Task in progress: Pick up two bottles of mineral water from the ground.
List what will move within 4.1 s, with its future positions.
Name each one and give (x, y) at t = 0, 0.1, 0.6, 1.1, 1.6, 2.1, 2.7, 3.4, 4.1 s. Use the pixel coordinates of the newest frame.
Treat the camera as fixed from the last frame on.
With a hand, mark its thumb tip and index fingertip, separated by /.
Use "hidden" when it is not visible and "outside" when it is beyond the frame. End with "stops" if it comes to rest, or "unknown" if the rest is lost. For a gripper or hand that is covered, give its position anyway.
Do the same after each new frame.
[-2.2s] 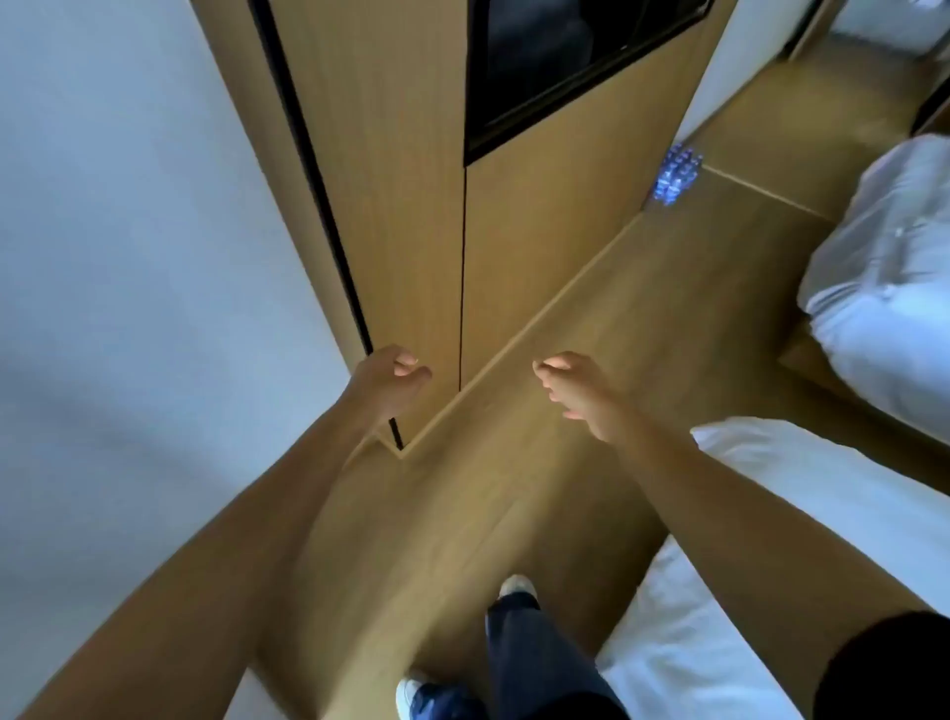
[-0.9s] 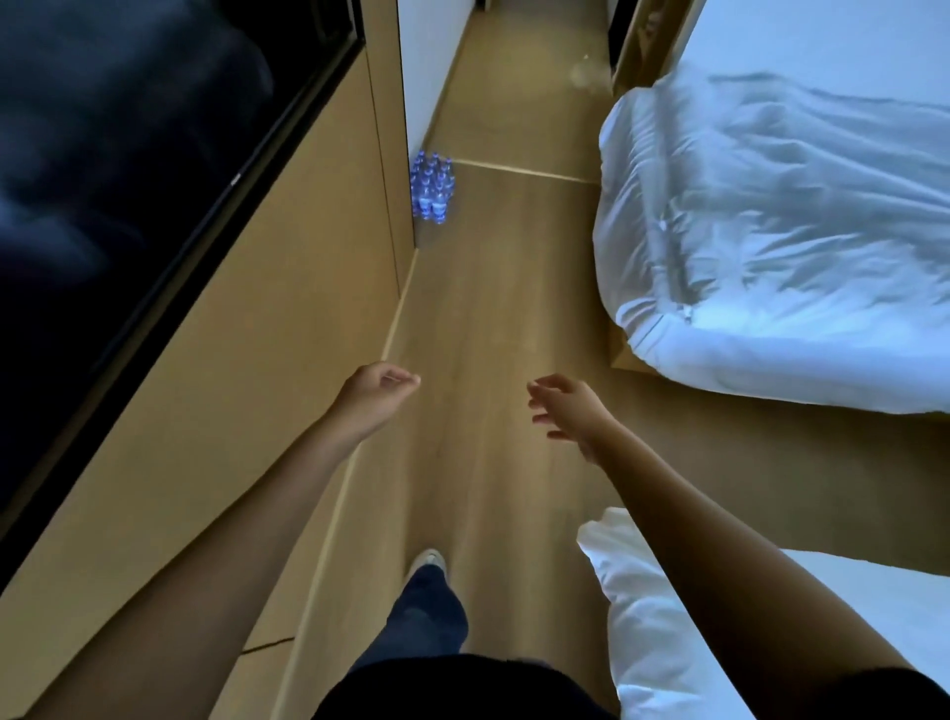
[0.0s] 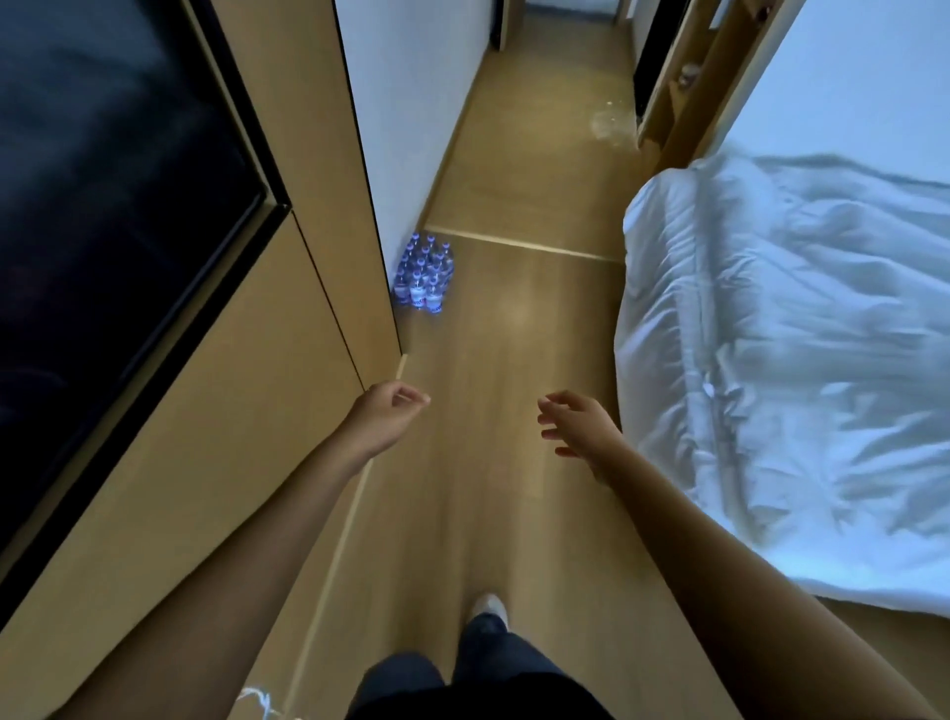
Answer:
left hand: (427, 394)/(424, 401) (438, 348)/(436, 356) (461, 211)/(460, 218) (474, 124)/(473, 132) (482, 86)/(484, 87) (442, 95)/(439, 105) (417, 143)/(415, 148) (446, 221)/(443, 223) (449, 255)/(434, 258)
right hand: (540, 396)/(538, 403) (551, 351)/(550, 357) (542, 205)/(542, 215) (535, 121)/(536, 132) (530, 67)/(528, 75) (477, 68)/(476, 75) (435, 100)/(434, 108) (449, 203)/(447, 206) (452, 253)/(440, 245)

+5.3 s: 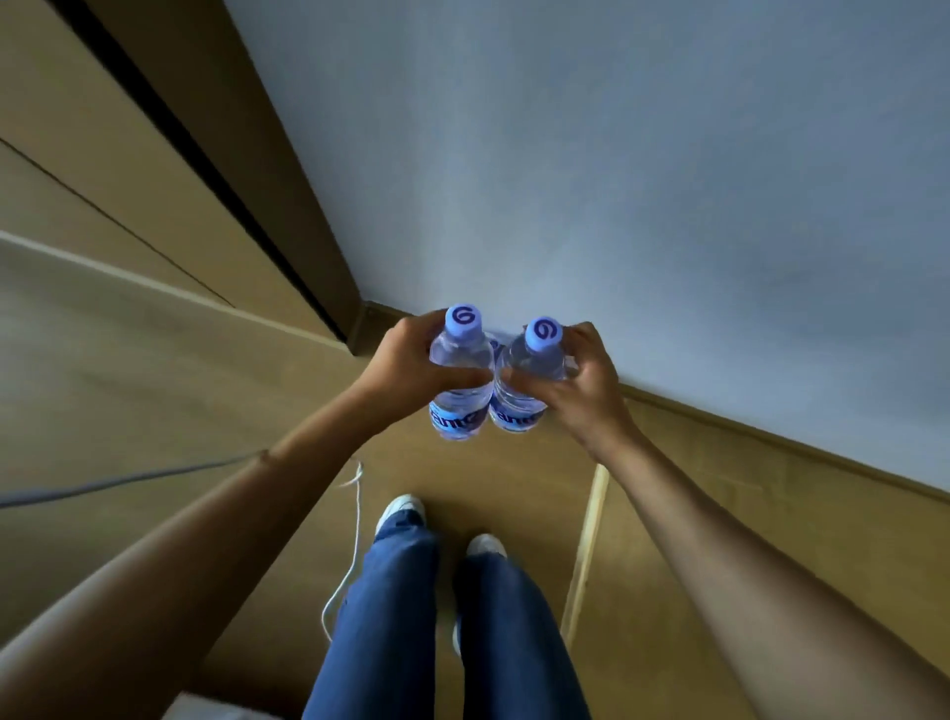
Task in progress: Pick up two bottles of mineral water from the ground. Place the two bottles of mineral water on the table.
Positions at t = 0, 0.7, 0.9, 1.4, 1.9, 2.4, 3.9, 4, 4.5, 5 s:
water bottle with blue cap: (528, 377) hidden hidden outside outside hidden hidden hidden hidden hidden

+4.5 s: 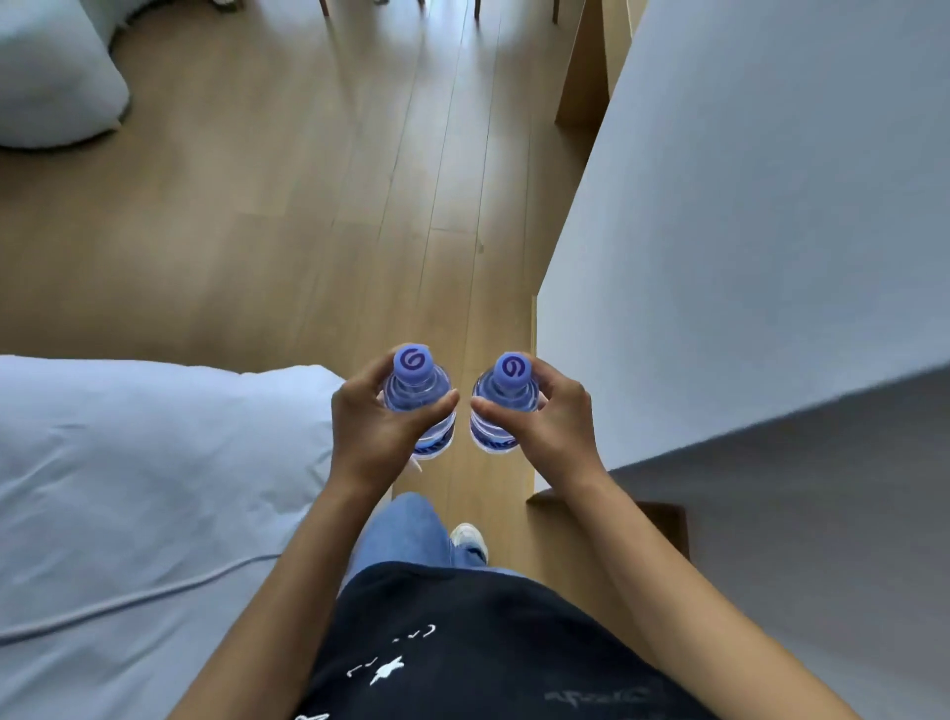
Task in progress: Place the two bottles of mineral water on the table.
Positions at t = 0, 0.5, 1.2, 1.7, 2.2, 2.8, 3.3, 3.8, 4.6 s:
water bottle with blue cap: (420, 401) (424, 81) outside outside outside outside outside outside outside
water bottle with blue cap: (503, 404) (481, 103) outside outside outside outside outside outside outside
left hand: (458, 393)/(429, 351) (456, 119)/(444, 78) outside outside outside outside outside outside outside
right hand: (470, 400)/(494, 369) (463, 118)/(484, 108) outside outside outside outside outside outside outside

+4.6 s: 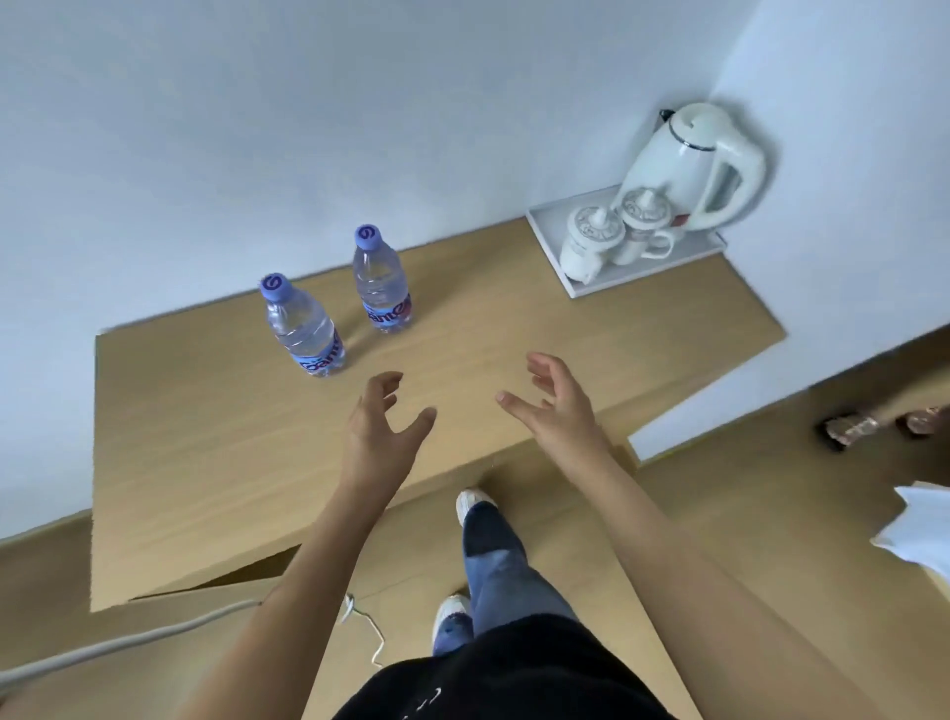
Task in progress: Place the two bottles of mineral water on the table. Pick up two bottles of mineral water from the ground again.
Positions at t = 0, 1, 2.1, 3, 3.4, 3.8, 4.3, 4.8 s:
left hand: (431, 409)/(402, 374) outside outside outside outside outside outside outside
right hand: (497, 392)/(522, 355) outside outside outside outside outside outside outside

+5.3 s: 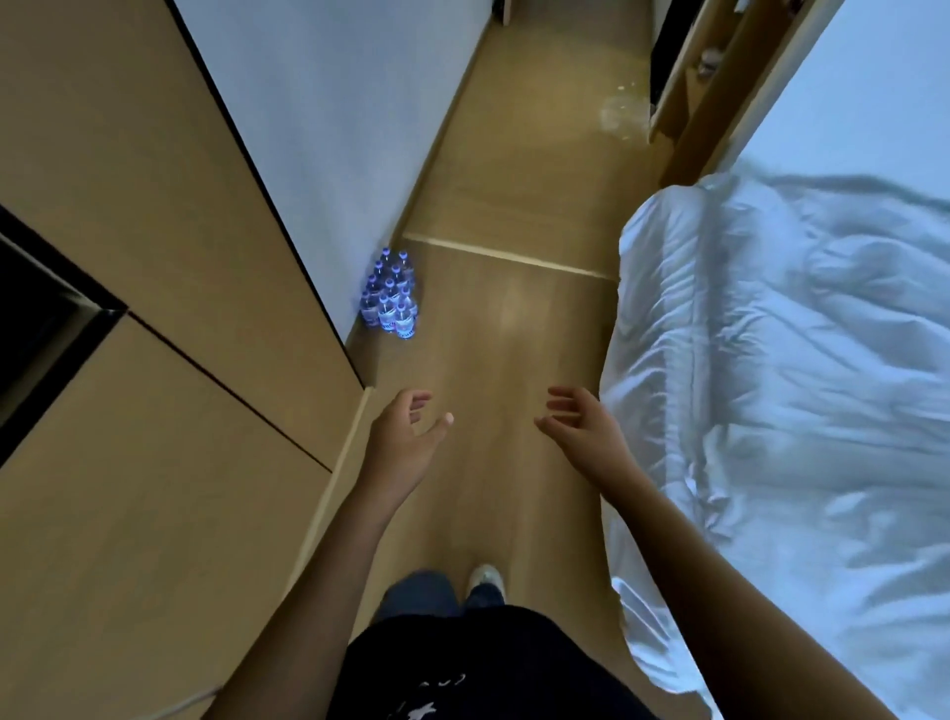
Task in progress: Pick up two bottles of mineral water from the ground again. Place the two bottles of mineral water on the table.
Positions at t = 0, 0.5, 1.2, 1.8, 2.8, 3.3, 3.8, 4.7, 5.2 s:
water bottle with blue cap: (405, 322) (405, 322) (405, 322) (405, 322) (405, 322) (403, 318) (402, 312) (380, 204) (443, 283)
water bottle with blue cap: hidden (406, 309) (406, 309) (406, 309) (406, 309) (408, 306) (406, 296) (376, 186) (403, 271)
left hand: (451, 413)/(436, 394) (447, 233)/(436, 222) (425, 133)/(412, 133) (419, 152)/(405, 159) (408, 299)/(394, 303) (413, 309)/(396, 312) (409, 302)/(394, 304) (384, 179)/(366, 183) (437, 248)/(426, 255)
right hand: (534, 412)/(546, 388) (501, 218)/(508, 207) (458, 118)/(455, 114) (441, 130)/(433, 132) (414, 284)/(406, 279) (412, 309)/(403, 298) (405, 296)/(395, 288) (381, 169)/(362, 170) (426, 249)/(398, 258)

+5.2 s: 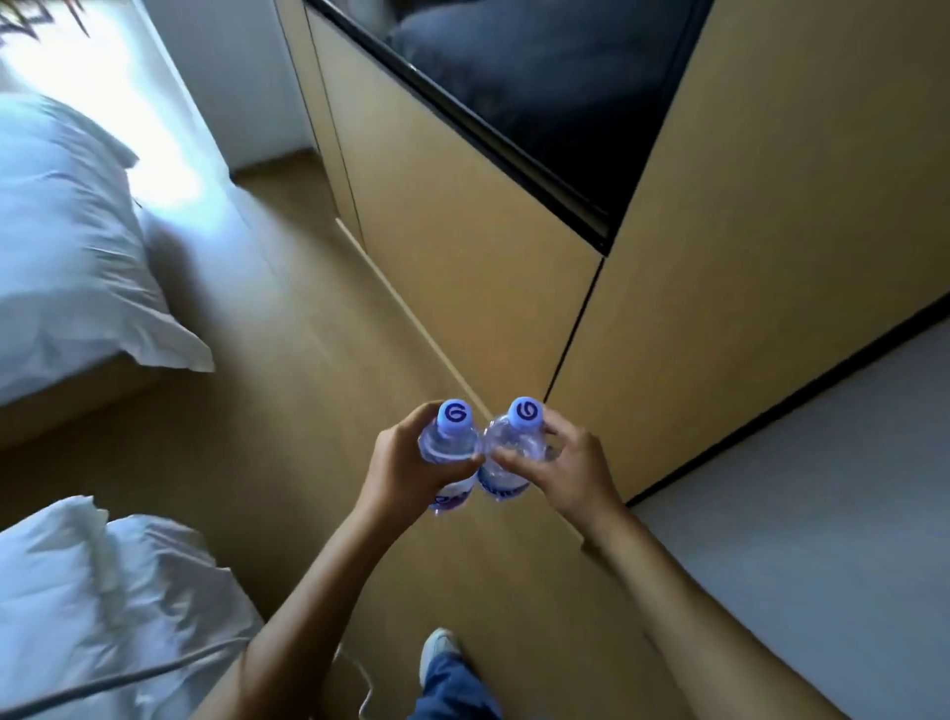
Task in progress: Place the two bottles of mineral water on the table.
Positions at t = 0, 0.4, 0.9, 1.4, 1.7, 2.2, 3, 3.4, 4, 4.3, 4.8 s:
water bottle with blue cap: (451, 454) (267, 335) (216, 135) (165, 35) outside outside outside outside outside outside outside
water bottle with blue cap: (512, 448) (360, 339) (279, 169) (228, 87) (186, 32) outside outside outside outside outside outside
left hand: (483, 463)/(468, 426) (326, 354)/(300, 324) (260, 186)/(235, 164) (210, 92)/(186, 69) (173, 44)/(151, 18) outside outside outside outside outside outside
right hand: (492, 454)/(505, 423) (343, 348)/(353, 318) (270, 186)/(268, 156) (219, 96)/(221, 81) (181, 44)/(180, 23) outside outside outside outside outside outside

